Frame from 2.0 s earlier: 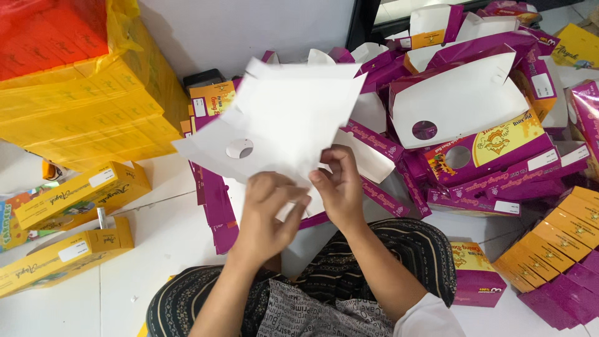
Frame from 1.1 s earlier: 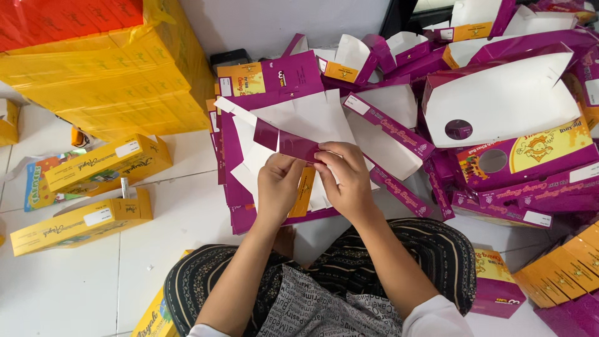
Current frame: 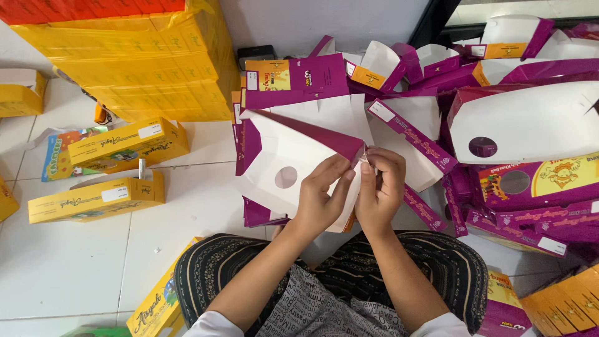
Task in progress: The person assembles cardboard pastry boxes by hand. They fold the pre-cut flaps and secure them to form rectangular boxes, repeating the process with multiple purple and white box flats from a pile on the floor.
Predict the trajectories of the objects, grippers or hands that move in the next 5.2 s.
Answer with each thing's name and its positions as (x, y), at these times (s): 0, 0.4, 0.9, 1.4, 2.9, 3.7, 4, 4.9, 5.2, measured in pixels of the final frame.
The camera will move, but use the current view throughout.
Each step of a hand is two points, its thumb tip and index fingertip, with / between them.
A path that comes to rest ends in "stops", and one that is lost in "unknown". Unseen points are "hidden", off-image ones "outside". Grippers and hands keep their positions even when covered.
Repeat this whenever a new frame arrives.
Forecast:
purple and white pastry box with round window: (298, 168) (283, 125) (303, 120) (342, 144) (285, 192) (302, 103) (311, 140) (302, 143) (350, 104)
left hand: (352, 175)/(355, 169) (321, 163)/(299, 133) (306, 160)/(307, 137) (332, 163)/(329, 162) (308, 168)/(297, 158) (338, 185)/(332, 165) (334, 186)/(352, 180) (343, 187)/(351, 176) (357, 189)/(366, 182)
right hand: (367, 167)/(363, 166) (330, 180)/(340, 147) (335, 184)/(355, 136) (340, 187)/(338, 189) (365, 164)/(362, 165) (351, 175)/(361, 157) (362, 170)/(372, 145) (358, 179)/(348, 173) (394, 162)/(397, 161)

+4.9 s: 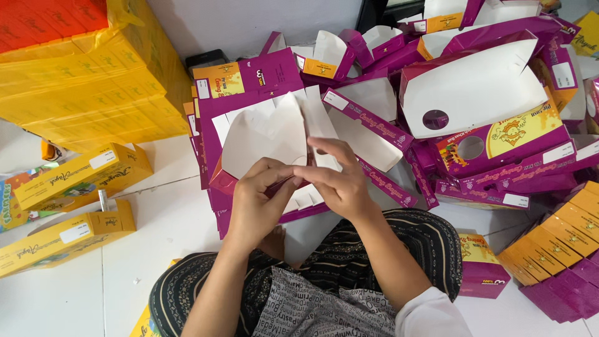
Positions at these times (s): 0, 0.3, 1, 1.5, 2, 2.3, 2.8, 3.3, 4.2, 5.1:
purple and white pastry box with round window: (262, 145) (305, 98) (374, 66) stops
closed yellow Aisyah box: (145, 323) (145, 323) (145, 323) (145, 323) (145, 323) (145, 323) (145, 323) (24, 289) outside hidden
yellow pastry box with white label: (82, 178) (82, 178) (82, 178) (82, 178) (82, 178) (82, 178) (54, 185) outside outside hidden
open yellow box holding a phone: (66, 238) (66, 238) (66, 238) (66, 238) (66, 238) (66, 238) (66, 238) (66, 238) outside hidden
left hand: (299, 185)/(304, 172) (311, 185)/(317, 177) (236, 222)/(239, 206) outside/(84, 291) (52, 267)/(15, 237) outside (137, 323)/(143, 290) (70, 293)/(67, 255) outside unknown
right hand: (311, 174)/(299, 170) (346, 150)/(348, 149) (280, 167)/(270, 149) (76, 306)/(49, 292) (52, 223)/(19, 194) (7, 177)/outside (78, 188)/(59, 163) (27, 198)/(6, 184) outside outside

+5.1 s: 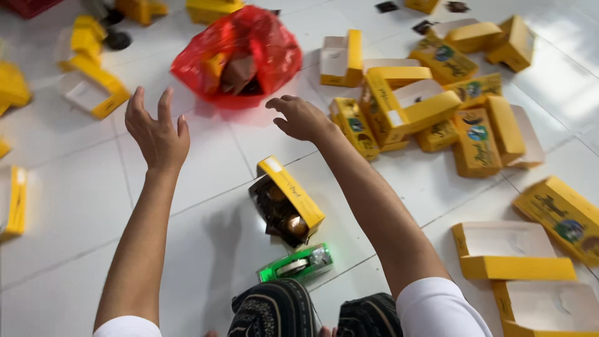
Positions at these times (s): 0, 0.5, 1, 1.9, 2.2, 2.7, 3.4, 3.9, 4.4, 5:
green tape dispenser: (296, 265) (296, 265) (296, 265) (291, 264) (288, 231) (282, 183) stops
open yellow box of wrapped pastries: (285, 201) (285, 201) (285, 201) (285, 201) (275, 174) (269, 142) stops
right hand: (276, 124)/(269, 112) (258, 220)/(244, 210) (178, 326)/(158, 319) (291, 270)/(301, 272) (283, 234)/(287, 233) (196, 261)/(205, 243) outside outside outside outside

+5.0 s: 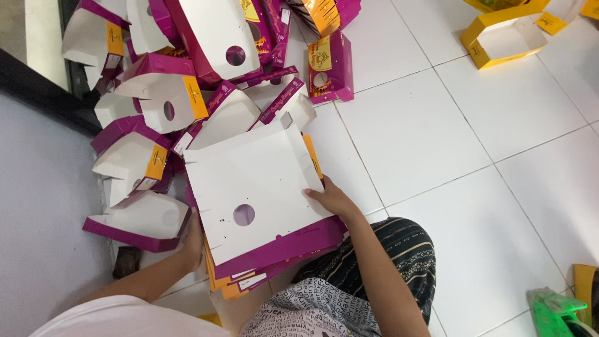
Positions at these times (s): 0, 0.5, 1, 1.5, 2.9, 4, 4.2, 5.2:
purple and white box flat with round window: (255, 189) (259, 185) (316, 170) (444, 170) outside outside outside outside
stack of purple box flats: (262, 211) (266, 204) (318, 191) (430, 188) (549, 324) outside outside outside
left hand: (195, 201)/(196, 216) (205, 207)/(235, 217) (279, 190)/(292, 202) (364, 172)/(369, 184) (478, 215)/(465, 226) (459, 269)/(451, 251) (463, 268)/(456, 245) outside
right hand: (303, 193)/(319, 181) (312, 197)/(326, 177) (377, 185)/(376, 172) (461, 216)/(475, 210) outside outside outside outside

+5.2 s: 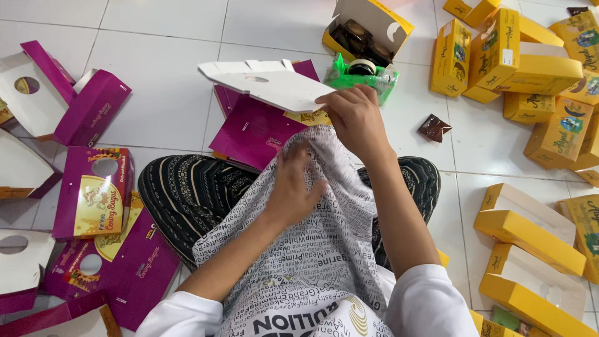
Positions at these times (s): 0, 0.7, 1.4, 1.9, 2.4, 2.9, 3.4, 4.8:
purple and white box flat with round window: (267, 84) (301, 133) (302, 109) (302, 109) (302, 109) (286, 109) (287, 153) hidden
left hand: (323, 191)/(319, 164) (266, 185)/(258, 186) (254, 190)/(254, 188) (289, 210)/(287, 189) (282, 212)/(284, 203) (247, 153)/(245, 151) (244, 191)/(239, 184) (277, 175)/(269, 169)
right hand: (323, 114)/(318, 112) (293, 187)/(293, 187) (401, 173)/(406, 171) (314, 200)/(316, 185) (292, 215)/(293, 205) (299, 159)/(287, 148) (289, 204)/(282, 202) (299, 187)/(289, 188)

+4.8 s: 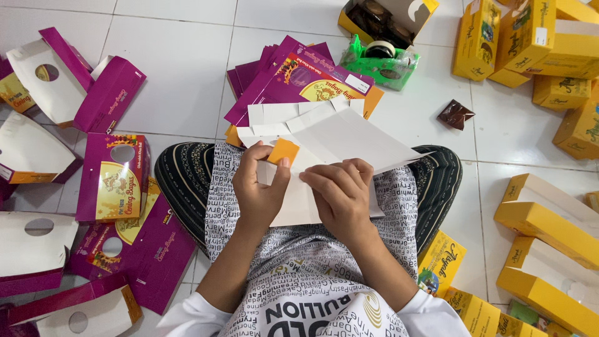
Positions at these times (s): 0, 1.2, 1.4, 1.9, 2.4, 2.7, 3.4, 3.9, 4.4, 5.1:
purple and white box flat with round window: hidden hidden (328, 218) hidden hidden hidden (333, 168) (320, 164) (313, 182) hidden
left hand: (290, 165)/(283, 159) (336, 161)/(337, 145) (338, 175)/(342, 156) (322, 171)/(327, 166) (316, 178)/(314, 150) (334, 182)/(328, 161) (334, 182)/(334, 180) (331, 186)/(326, 177) (344, 188)/(333, 173) (335, 188)/(341, 179)
right hand: (313, 178)/(303, 179) (344, 177)/(356, 168) (353, 161)/(357, 157) (344, 176)/(338, 171) (320, 193)/(318, 179) (322, 186)/(326, 180) (358, 172)/(350, 177) (345, 191)/(337, 174) (353, 183)/(343, 181) (344, 187)/(341, 180)

